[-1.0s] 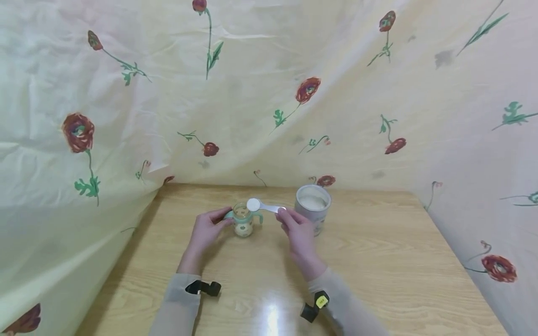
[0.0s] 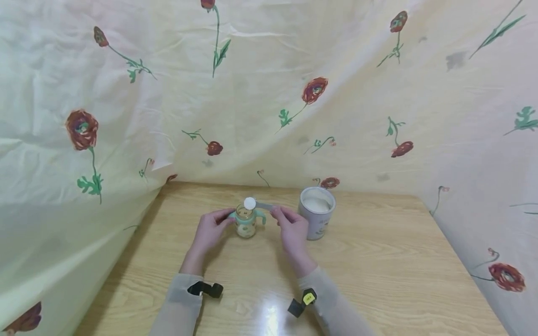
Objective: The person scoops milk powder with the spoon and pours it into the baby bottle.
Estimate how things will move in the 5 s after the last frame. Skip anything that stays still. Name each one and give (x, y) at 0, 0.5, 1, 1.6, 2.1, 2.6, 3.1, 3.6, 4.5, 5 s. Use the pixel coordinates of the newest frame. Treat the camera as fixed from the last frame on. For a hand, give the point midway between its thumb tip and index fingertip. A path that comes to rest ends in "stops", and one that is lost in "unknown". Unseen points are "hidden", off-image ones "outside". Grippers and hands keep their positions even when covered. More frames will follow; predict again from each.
metal measuring spoon: (261, 205) (260, 206) (259, 208) (258, 208) (258, 210) (256, 212) stops
right hand: (284, 207) (281, 208) (278, 209) (277, 210) (276, 211) (271, 214) (270, 216) stops

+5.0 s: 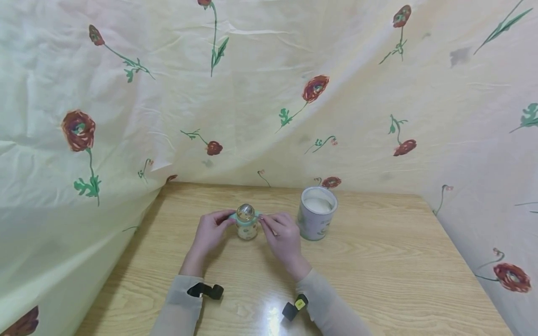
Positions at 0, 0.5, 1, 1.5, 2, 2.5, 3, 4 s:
metal measuring spoon: (255, 217) (254, 217) (254, 217) (257, 215) (255, 217) (258, 215) (258, 212) (319, 194)
left hand: (245, 216) (245, 216) (245, 216) (245, 217) (245, 217) (245, 217) (245, 215) (282, 201)
right hand: (269, 219) (267, 220) (266, 221) (270, 219) (266, 222) (271, 217) (274, 213) (343, 200)

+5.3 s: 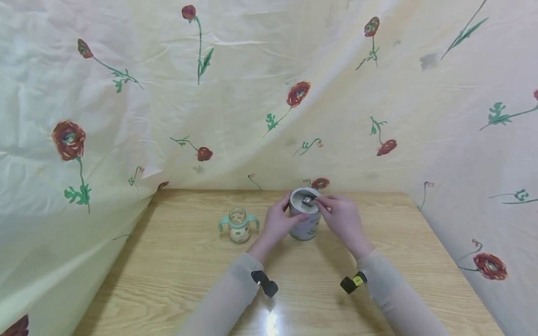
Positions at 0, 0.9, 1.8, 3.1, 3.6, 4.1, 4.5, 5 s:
right hand: (326, 201) (317, 205) (317, 203) (339, 205) stops

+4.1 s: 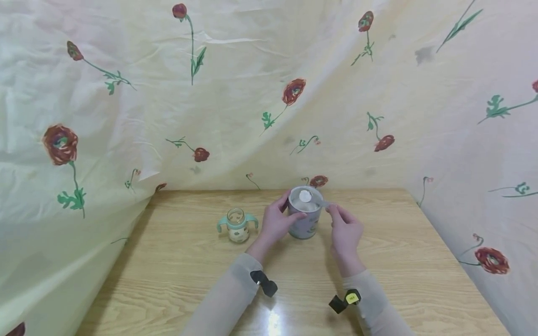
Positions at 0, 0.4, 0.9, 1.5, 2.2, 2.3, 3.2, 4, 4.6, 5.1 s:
metal measuring spoon: (316, 201) (316, 202) (315, 202) (315, 202) (313, 200) (313, 199) (299, 204) (259, 211) (250, 211) (248, 214)
left hand: (306, 201) (306, 201) (306, 200) (306, 201) (278, 200) (269, 201) (227, 214) (233, 218) stops
right hand: (339, 204) (338, 204) (338, 204) (338, 204) (336, 205) (336, 205) (321, 210) (280, 214) (271, 215) (270, 214)

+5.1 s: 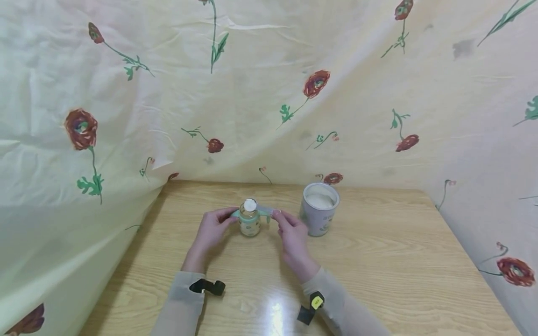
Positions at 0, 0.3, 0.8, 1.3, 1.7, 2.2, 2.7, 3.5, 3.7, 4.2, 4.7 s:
right hand: (285, 210) (285, 209) (282, 210) (278, 214) (276, 216) (274, 218) (273, 219) (273, 221) (273, 220) (275, 217) (282, 212)

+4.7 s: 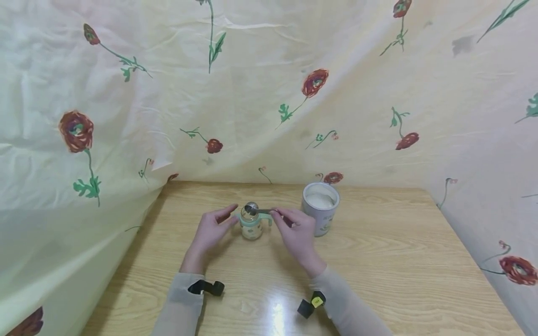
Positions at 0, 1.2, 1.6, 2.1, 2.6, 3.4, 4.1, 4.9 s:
metal measuring spoon: (262, 211) (329, 197) (330, 201) (329, 198) (326, 204) (325, 204) (329, 202) (331, 201)
left hand: (247, 211) (307, 203) (318, 201) (323, 198) stops
right hand: (281, 212) (349, 197) (344, 202) (342, 202) (338, 206) (333, 204) (353, 202) (356, 203)

